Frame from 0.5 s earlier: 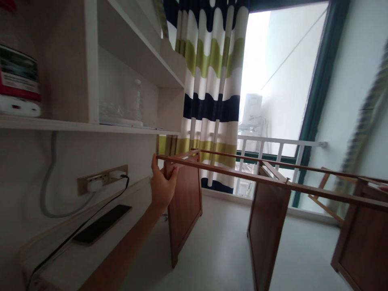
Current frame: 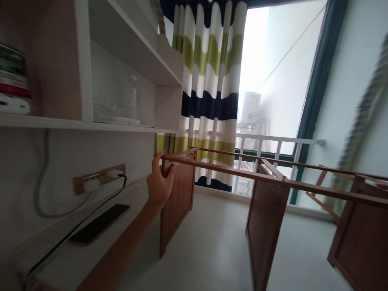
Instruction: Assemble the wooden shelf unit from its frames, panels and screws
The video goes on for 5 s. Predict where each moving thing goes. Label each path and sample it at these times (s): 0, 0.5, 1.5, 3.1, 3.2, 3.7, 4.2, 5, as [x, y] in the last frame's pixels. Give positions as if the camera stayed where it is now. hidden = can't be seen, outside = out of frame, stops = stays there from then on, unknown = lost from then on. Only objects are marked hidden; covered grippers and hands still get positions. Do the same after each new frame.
wooden shelf unit: [266, 206] [266, 208] [268, 209] [273, 211] [274, 211] [274, 205] stops

